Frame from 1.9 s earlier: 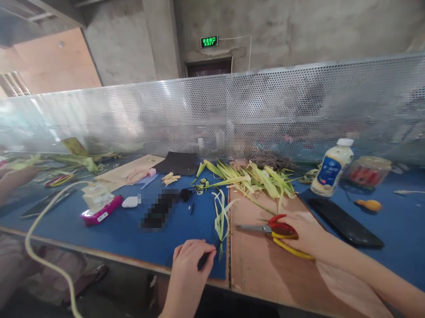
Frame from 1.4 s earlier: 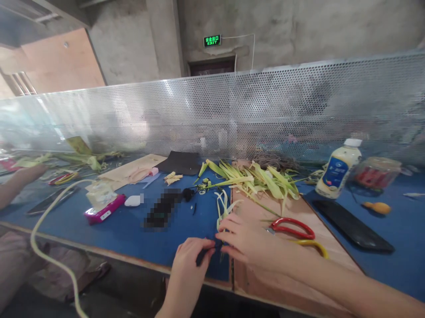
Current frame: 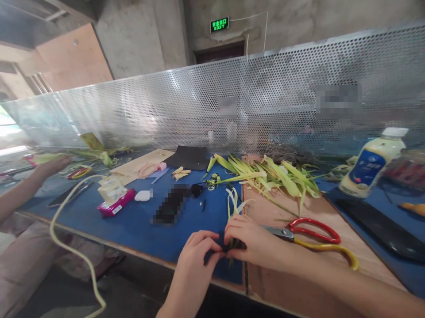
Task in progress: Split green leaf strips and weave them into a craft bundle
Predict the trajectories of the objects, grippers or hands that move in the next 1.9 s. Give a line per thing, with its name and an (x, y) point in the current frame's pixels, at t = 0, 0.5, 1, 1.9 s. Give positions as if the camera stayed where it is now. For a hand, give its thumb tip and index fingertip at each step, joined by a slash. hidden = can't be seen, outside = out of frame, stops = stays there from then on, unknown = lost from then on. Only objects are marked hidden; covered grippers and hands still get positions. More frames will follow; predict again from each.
right hand: (227, 258)/(227, 249) (228, 254)/(225, 253) (226, 261)/(229, 262) (227, 268)/(226, 256)

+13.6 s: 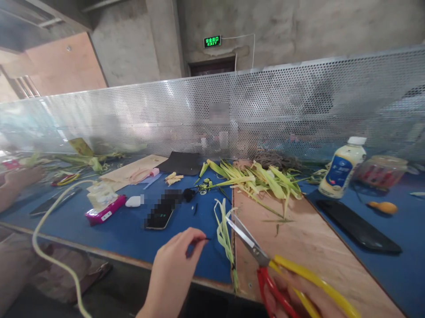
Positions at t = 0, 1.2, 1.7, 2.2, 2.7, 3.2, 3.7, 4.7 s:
scissors with red and yellow handles: (264, 261) (287, 243) (287, 242) (287, 241) (294, 236) stops
bundle of green leaf strips: (225, 240) (225, 240) (225, 240) (225, 234) (230, 205) (260, 202) (245, 170) (245, 188)
left hand: (202, 240)/(205, 241) (194, 213)/(193, 216) unknown
right hand: (271, 273)/(266, 260) (297, 256)/(301, 249) unknown

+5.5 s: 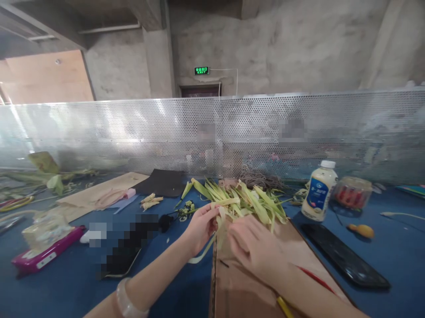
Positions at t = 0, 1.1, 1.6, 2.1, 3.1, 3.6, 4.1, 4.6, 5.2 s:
bundle of green leaf strips: (221, 216) (218, 219) (218, 222) (220, 222) (214, 216) (224, 214) (226, 213) (225, 218) (232, 214)
left hand: (222, 209)/(221, 212) (214, 213)/(219, 209) (212, 210)/(219, 208) (212, 210)/(220, 208) (216, 206)/(220, 205) (212, 209)/(217, 203) (221, 222)/(228, 203) (224, 222)/(223, 215) (227, 214)/(231, 223)
right hand: (231, 239)/(228, 236) (236, 197)/(233, 208) (213, 243)/(220, 247) (208, 254)/(207, 242) (175, 283)/(175, 279) (235, 227)/(228, 215) (227, 228)/(223, 223) (241, 253)/(223, 232) (258, 209)/(234, 204)

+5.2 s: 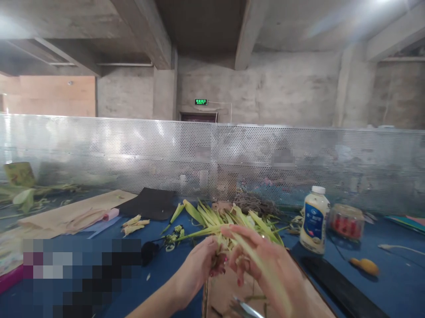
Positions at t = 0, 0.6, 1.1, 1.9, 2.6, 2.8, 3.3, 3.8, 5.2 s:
bundle of green leaf strips: (226, 244) (230, 252) (232, 255) (232, 250) (238, 257) (236, 260) (222, 246) (225, 242) (208, 245)
left hand: (223, 240)/(227, 252) (234, 255)/(233, 261) (229, 259)/(228, 273) (227, 257)/(228, 258) (233, 271)/(235, 273) (234, 277)/(236, 281) (212, 232)/(214, 237) (217, 236)/(220, 238) (215, 235)/(216, 236)
right hand: (256, 234)/(231, 228) (231, 242)/(218, 230) (215, 221)/(221, 232) (244, 208)/(240, 209) (239, 216)/(238, 220) (234, 229)/(234, 236) (222, 261)/(225, 260) (233, 239)/(243, 247) (217, 258)/(223, 271)

